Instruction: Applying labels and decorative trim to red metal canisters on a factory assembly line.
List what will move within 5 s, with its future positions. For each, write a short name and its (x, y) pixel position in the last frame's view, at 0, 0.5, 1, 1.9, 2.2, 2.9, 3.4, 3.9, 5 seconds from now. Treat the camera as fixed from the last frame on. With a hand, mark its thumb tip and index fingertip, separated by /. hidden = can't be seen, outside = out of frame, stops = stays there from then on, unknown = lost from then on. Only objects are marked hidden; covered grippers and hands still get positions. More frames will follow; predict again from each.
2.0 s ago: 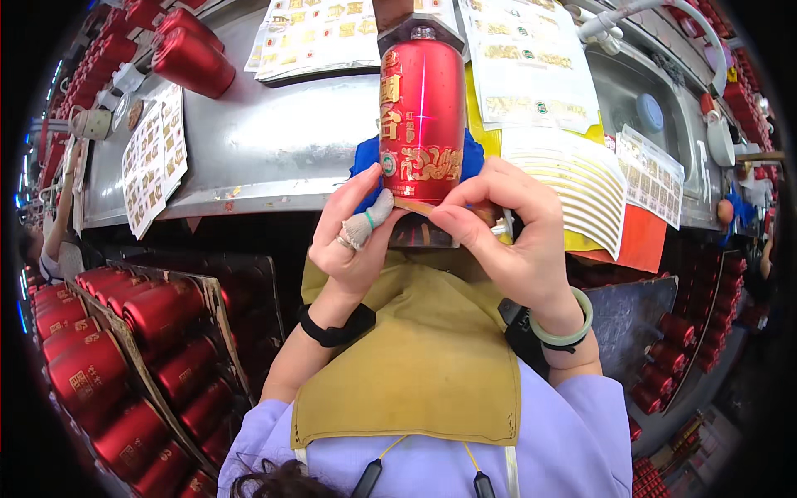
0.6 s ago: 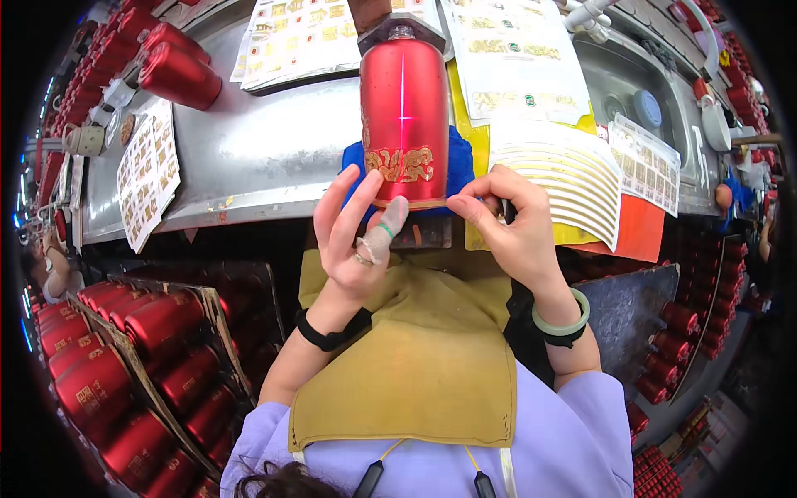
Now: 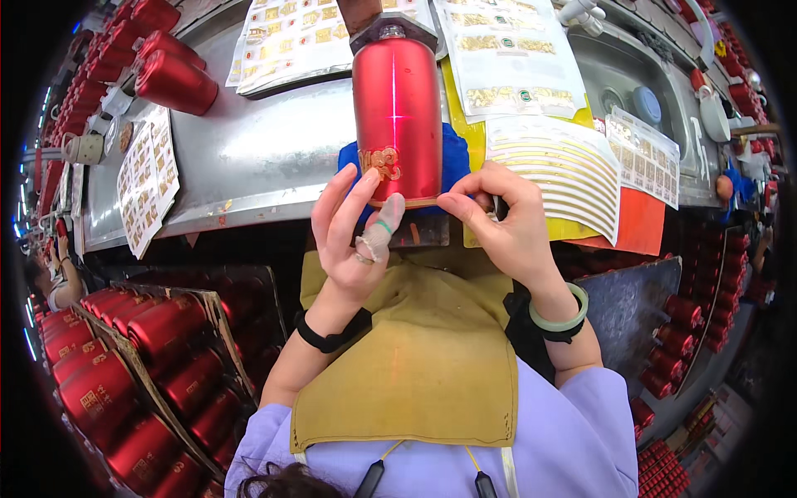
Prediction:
dark scraper card: (498, 208) (496, 208) (493, 213) (469, 196) (472, 194) (481, 198) (461, 211) (449, 217) (484, 196)
thin gold trim strip: (417, 202) (409, 201) (408, 203) (400, 204) (402, 204) (390, 203) (394, 202) (391, 202) (386, 201)
left hand: (391, 205)/(390, 188) (375, 200)/(366, 181) (382, 200)/(369, 184) (372, 200)/(365, 178) (372, 202)/(364, 181) (411, 216)/(370, 178) (410, 201)/(378, 135) (416, 196)/(379, 131) (408, 207)/(409, 175)
right hand: (444, 202)/(457, 202) (441, 200)/(452, 198) (436, 205)/(451, 202) (417, 197)/(440, 192) (423, 193)/(440, 190) (496, 177)/(481, 166) (458, 193)/(459, 174) (447, 199)/(446, 185) (494, 178)/(498, 159)

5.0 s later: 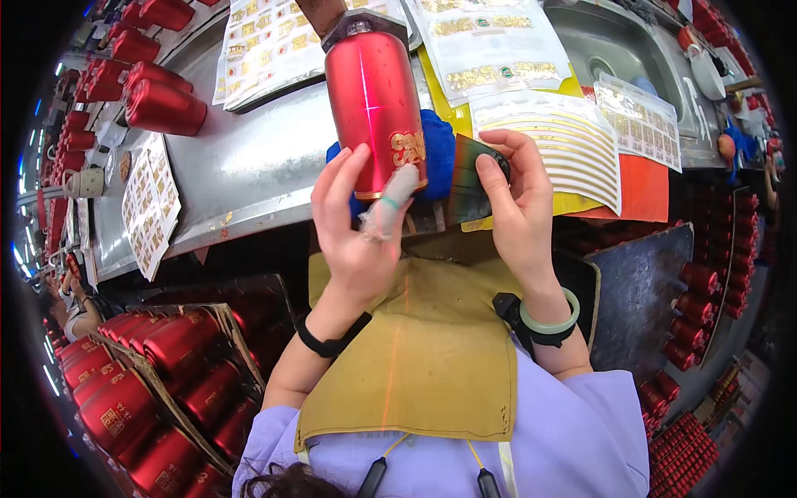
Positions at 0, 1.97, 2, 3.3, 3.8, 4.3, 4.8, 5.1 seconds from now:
dark scraper card: (474, 178) (453, 194) (451, 194) (636, 95) hidden hidden hidden hidden
thin gold trim strip: (376, 194) (389, 190) (389, 190) (393, 192) (382, 203) (398, 198) stops
square gold seal decal: hidden hidden hidden (619, 99) (595, 70) (538, 67) (371, 93) (377, 88)
left hand: (401, 198)/(394, 165) (389, 189)/(341, 136) (388, 190)/(340, 137) (388, 193)/(374, 142) (388, 194)/(329, 122) (403, 186)/(340, 108) (392, 126)/(334, 71) (390, 119)/(349, 80)
right hand: (481, 158)/(484, 139) (450, 173)/(450, 162) (454, 170)/(454, 159) (611, 97)/(623, 91) (591, 62)/(593, 58) (545, 5)/(539, 1) (379, 90)/(357, 77) (379, 59)/(401, 38)

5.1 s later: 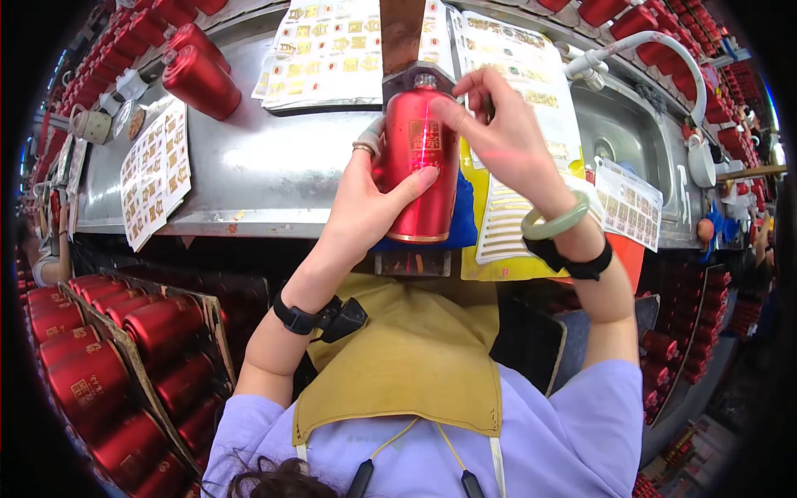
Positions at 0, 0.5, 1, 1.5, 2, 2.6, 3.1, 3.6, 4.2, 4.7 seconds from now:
dark scraper card: hidden (479, 127) (483, 137) (478, 141) (477, 170) (440, 226) (443, 223) (480, 133) (475, 135) (481, 129)
thin gold trim strip: (417, 238) (419, 235) (418, 237) (417, 237) (415, 236) (400, 235) (408, 237) (417, 238) stops
left hand: (433, 171)/(398, 120) (433, 173)/(400, 120) (418, 170)/(390, 122) (427, 174)/(396, 122) (420, 165)/(394, 118) (413, 161)/(395, 119) unknown
right hand: (436, 114)/(456, 98) (429, 119)/(449, 116) (442, 118)/(452, 127) (426, 132)/(451, 129) (486, 152)/(482, 131) (444, 206)/(444, 187) (442, 205)/(441, 186) (435, 127)/(453, 126) (426, 130)/(454, 128) (485, 107)/(482, 89)

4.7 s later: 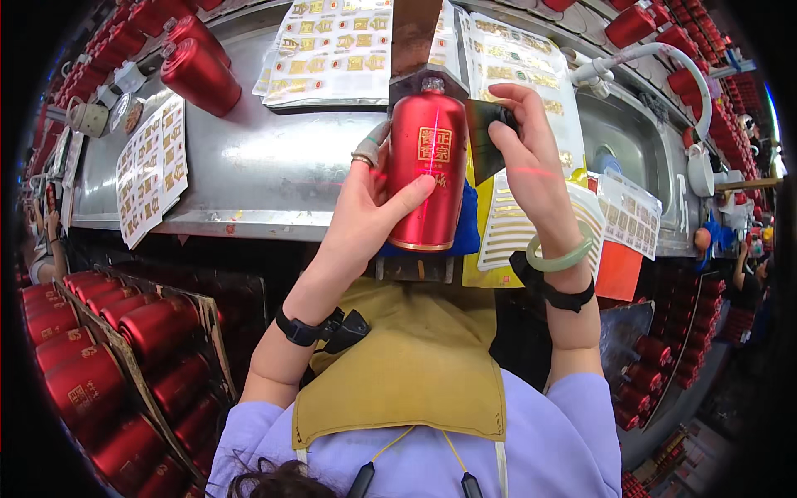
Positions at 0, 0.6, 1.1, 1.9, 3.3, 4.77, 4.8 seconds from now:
red metal bottle: (427, 169) (426, 170) (423, 169) (402, 179) (649, 315) hidden hidden
red metal bottle: (201, 78) (201, 78) (201, 78) (201, 78) (201, 78) (415, 193) (417, 190)
dark scraper card: (487, 137) (440, 104) (449, 88) (461, 65) hidden hidden hidden
right hand: (492, 115)/(489, 96) (464, 114)/(449, 94) (413, 196)/(408, 190) (422, 87)/(454, 51) (663, 324)/(666, 323) (431, 196)/(460, 142) (436, 194)/(463, 143)

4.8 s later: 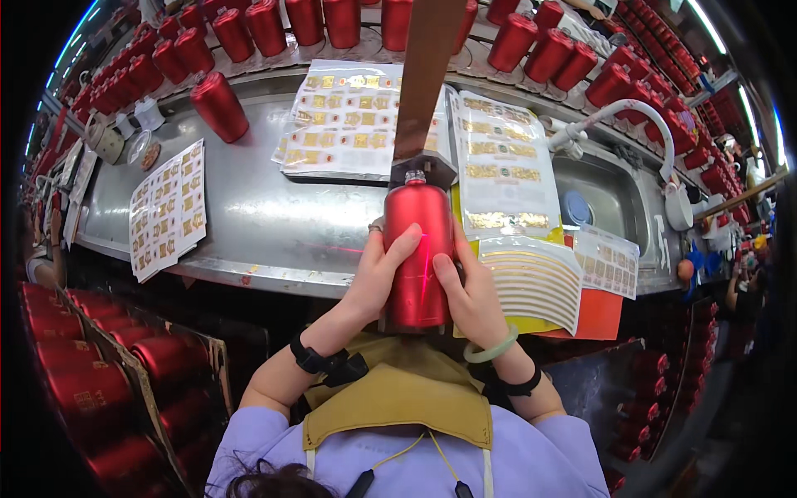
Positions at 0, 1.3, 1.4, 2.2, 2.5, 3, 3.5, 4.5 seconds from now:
red metal bottle: (417, 255) (422, 247) (422, 248) (403, 250) (416, 247) (420, 240) stops
large gold character decal: hidden hidden hidden (549, 189) (571, 178) (495, 202) (429, 230) (427, 224)
left hand: (411, 228)/(410, 225) (429, 255)/(395, 197) (430, 254)/(395, 197) (411, 244)/(390, 193) (422, 242)/(394, 190) (423, 230)/(399, 185) (429, 245)/(395, 190) (436, 248)/(402, 191)
right hand: (433, 259)/(455, 216) (427, 89)/(434, 79) (432, 81)/(438, 76) (559, 185)/(560, 184) (576, 176)/(577, 173) (525, 198)/(512, 188) (446, 181)/(440, 159) (436, 182)/(438, 183)

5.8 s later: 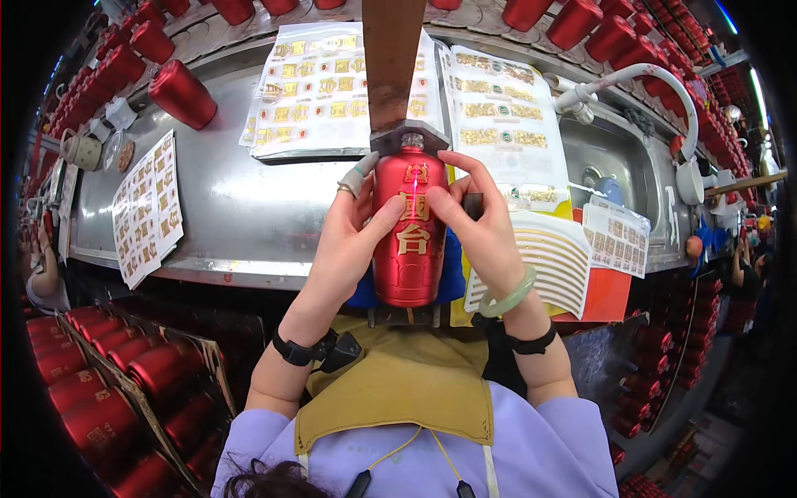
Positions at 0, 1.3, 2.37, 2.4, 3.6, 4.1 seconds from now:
dark scraper card: (473, 204) (470, 174) (463, 171) (464, 159) (471, 222) (419, 275)
left hand: (401, 201)/(378, 159) (419, 239)/(376, 172) (415, 217)/(379, 164) (415, 217)/(380, 164) (408, 233)/(379, 173) (362, 210)/(363, 175)
right hand: (425, 196)/(437, 161) (418, 172)/(425, 157) (442, 143)/(446, 128) (454, 134)/(454, 114) (430, 229)/(452, 173) (430, 309)/(411, 301)

